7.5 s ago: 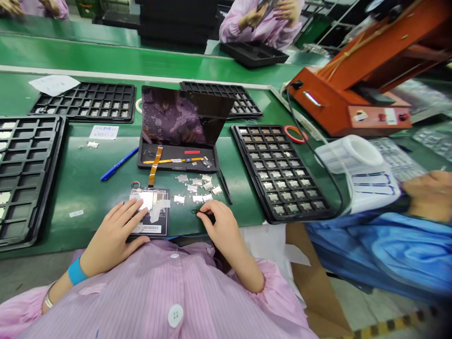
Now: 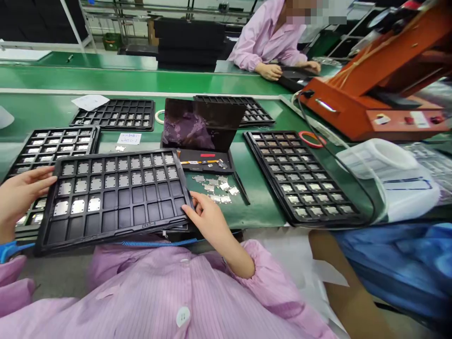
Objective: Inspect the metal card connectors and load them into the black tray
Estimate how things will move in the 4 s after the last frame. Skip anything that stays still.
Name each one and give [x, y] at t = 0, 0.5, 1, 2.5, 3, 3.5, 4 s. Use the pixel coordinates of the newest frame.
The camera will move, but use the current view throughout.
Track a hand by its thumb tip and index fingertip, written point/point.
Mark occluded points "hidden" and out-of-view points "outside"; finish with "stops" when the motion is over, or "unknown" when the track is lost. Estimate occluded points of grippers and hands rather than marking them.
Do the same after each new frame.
metal card connector: hidden hidden hidden hidden hidden [145, 212] [162, 226]
right hand: [185, 206]/[187, 196] [195, 206]/[195, 200] [218, 205]/[215, 202] unknown

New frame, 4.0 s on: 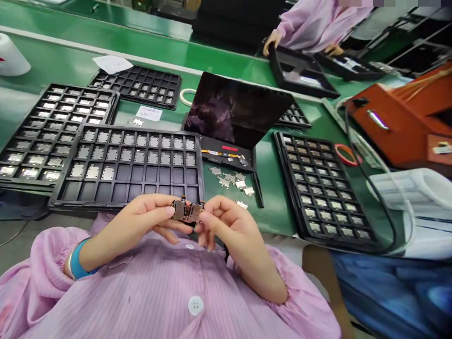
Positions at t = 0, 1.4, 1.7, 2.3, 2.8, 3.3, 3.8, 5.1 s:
metal card connector: [196, 214] [194, 216] [194, 215] [194, 213] [193, 213] [203, 204] [193, 196] [193, 196]
left hand: [182, 208]/[193, 208] [182, 213]/[195, 213] [182, 210]/[196, 212] [180, 206]/[194, 210] [182, 206]/[191, 210] [176, 196]/[179, 198] [173, 185]/[167, 197] [192, 193]/[191, 195]
right hand: [197, 211]/[205, 218] [198, 213]/[206, 225] [200, 213]/[207, 225] [198, 209]/[205, 222] [197, 211]/[205, 223] [208, 204]/[213, 214] [202, 195]/[210, 202] [222, 188]/[220, 183]

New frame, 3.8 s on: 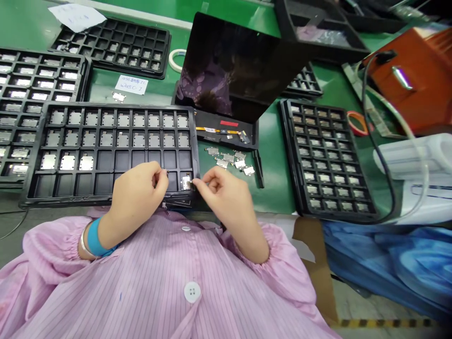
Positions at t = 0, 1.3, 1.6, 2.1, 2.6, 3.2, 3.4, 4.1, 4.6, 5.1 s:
metal card connector: hidden hidden hidden [166, 189] [180, 190] [179, 194] [179, 194] [181, 193] [180, 192] [177, 192]
metal card connector: hidden hidden [222, 163] [222, 167] [192, 193] [192, 199] [192, 199] [196, 195] [194, 193] [191, 192]
left hand: [163, 172]/[157, 186] [183, 181]/[184, 182] [171, 183]/[172, 180] [169, 188]/[171, 189] [188, 192]/[191, 184] [188, 198]/[191, 189] [189, 199]/[192, 189] [178, 188]/[186, 181] [179, 187]/[185, 180] [176, 184]/[183, 180]
right hand: [197, 180]/[206, 187] [219, 171]/[217, 165] [224, 169]/[224, 167] [224, 173]/[227, 169] [195, 189]/[203, 189] [197, 195]/[203, 205] [198, 198]/[202, 208] [201, 194]/[207, 205] [199, 192]/[206, 202] [196, 191]/[201, 200]

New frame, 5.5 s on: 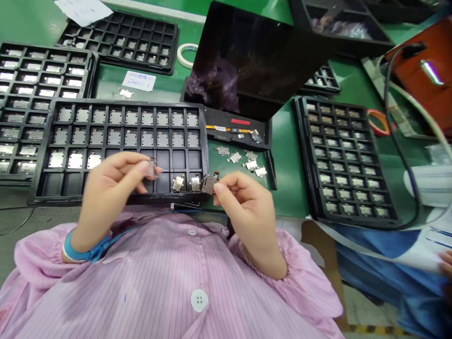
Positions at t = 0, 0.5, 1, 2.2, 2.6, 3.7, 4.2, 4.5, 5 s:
metal card connector: [150, 169] [146, 180] [148, 185] hidden hidden [146, 184] stops
metal card connector: [210, 185] [163, 184] stops
metal card connector: hidden hidden hidden [149, 186] [149, 188] [173, 213] [177, 213] [178, 217] [180, 220]
metal card connector: hidden hidden [264, 173] [254, 174] [250, 177] [248, 181] [247, 184] [196, 215] [194, 219]
left hand: [152, 164]/[153, 165] [150, 181]/[149, 173] [146, 184]/[147, 177] [154, 189]/[154, 182] [157, 189]/[156, 182] [180, 210]/[184, 216] [181, 211]/[190, 210] [182, 216]/[196, 216] [179, 220]/[195, 224]
right hand: [216, 184]/[220, 197] [171, 184]/[171, 185] [273, 171]/[265, 165] [245, 180]/[253, 174] [244, 182]/[250, 178] [247, 181]/[258, 183] [246, 185]/[245, 187] [199, 215]/[207, 231] [196, 214]/[207, 234]

